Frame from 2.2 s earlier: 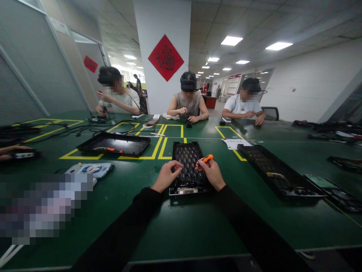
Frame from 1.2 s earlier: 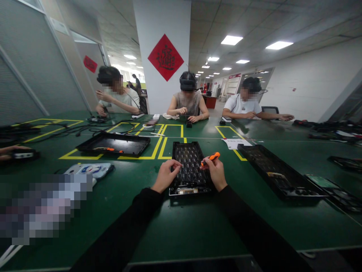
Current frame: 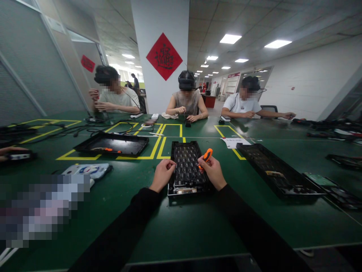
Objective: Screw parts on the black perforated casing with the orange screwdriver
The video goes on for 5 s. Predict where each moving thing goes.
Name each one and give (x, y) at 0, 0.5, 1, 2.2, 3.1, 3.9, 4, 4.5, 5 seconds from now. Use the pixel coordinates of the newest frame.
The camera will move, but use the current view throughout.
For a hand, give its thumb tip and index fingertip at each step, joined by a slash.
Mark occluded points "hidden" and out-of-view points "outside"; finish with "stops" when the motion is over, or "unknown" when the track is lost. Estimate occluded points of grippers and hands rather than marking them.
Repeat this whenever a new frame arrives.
left hand: (174, 165)/(176, 166) (174, 165)/(175, 166) (169, 160)/(171, 158) (158, 162)/(161, 161) (191, 171)/(190, 163) (191, 186)/(193, 183) stops
right hand: (199, 160)/(200, 160) (201, 158)/(199, 152) (200, 160)/(198, 152) (201, 159)/(202, 151) (201, 159)/(202, 152) stops

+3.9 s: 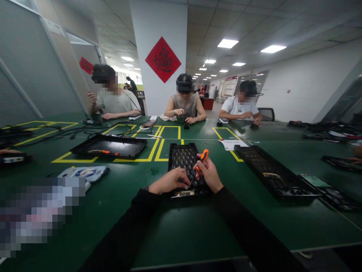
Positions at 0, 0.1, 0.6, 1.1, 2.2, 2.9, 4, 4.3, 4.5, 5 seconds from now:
left hand: (189, 188)/(191, 186) (190, 188)/(190, 186) (189, 189)/(191, 187) (188, 189)/(191, 186) (189, 189)/(189, 185) (189, 189)/(189, 185) (172, 162)/(174, 162) (170, 163)/(169, 160) stops

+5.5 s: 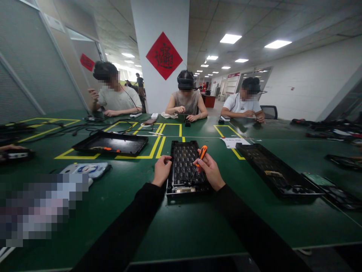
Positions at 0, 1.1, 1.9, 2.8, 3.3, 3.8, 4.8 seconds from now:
left hand: (170, 162)/(172, 159) (170, 162)/(172, 161) (170, 162)/(172, 161) (170, 162)/(171, 160) (170, 162)/(171, 160) (170, 162)/(170, 160) (166, 160)/(162, 166)
right hand: (199, 160)/(198, 151) (195, 163)/(194, 154) (193, 166)/(195, 155) (194, 165)/(194, 153) (194, 165)/(192, 155) (194, 163)/(195, 154) (194, 163)/(195, 156)

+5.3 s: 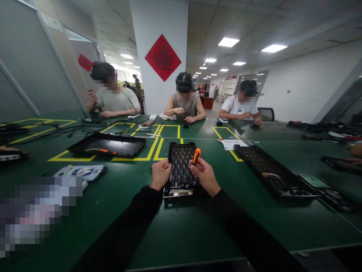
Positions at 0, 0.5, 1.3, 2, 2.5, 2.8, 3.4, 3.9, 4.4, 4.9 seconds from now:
right hand: (192, 166)/(191, 162) (192, 165)/(192, 157) (192, 166)/(195, 159) (196, 163)/(194, 155) (196, 163)/(193, 155) (196, 163)/(194, 155) (195, 164)/(193, 156) (192, 166)/(192, 158) (191, 168)/(188, 161) (194, 164)/(192, 157)

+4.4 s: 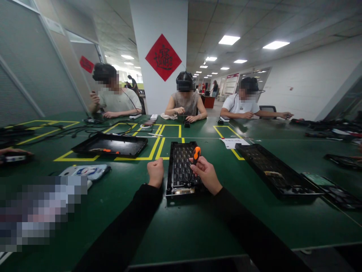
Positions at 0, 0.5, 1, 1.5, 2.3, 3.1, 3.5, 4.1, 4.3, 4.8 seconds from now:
left hand: (161, 159)/(158, 169) (170, 159)/(161, 144) (156, 160)/(158, 152) (154, 160)/(160, 155) (157, 162)/(163, 157) (171, 162)/(174, 153) (174, 164)/(174, 155) (172, 163)/(176, 161) stops
right hand: (192, 167)/(190, 160) (195, 163)/(193, 156) (194, 165)/(195, 155) (193, 165)/(192, 156) (193, 165)/(193, 156) (195, 163)/(193, 156) (194, 165)/(196, 156) (195, 164)/(192, 157) (196, 164)/(194, 156) (195, 164)/(196, 158)

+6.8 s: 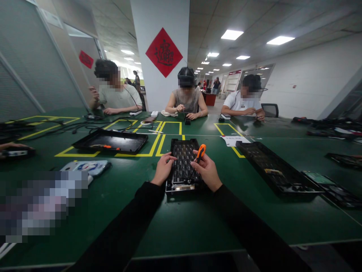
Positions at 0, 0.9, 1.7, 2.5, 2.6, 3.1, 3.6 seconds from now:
left hand: (172, 160)/(177, 160) (172, 159)/(177, 160) (173, 160)/(177, 160) (172, 160)/(177, 160) (172, 160)/(176, 160) (172, 160)/(176, 160) (182, 163)/(187, 178)
right hand: (192, 164)/(194, 151) (193, 163)/(193, 154) (198, 158)/(198, 153) stops

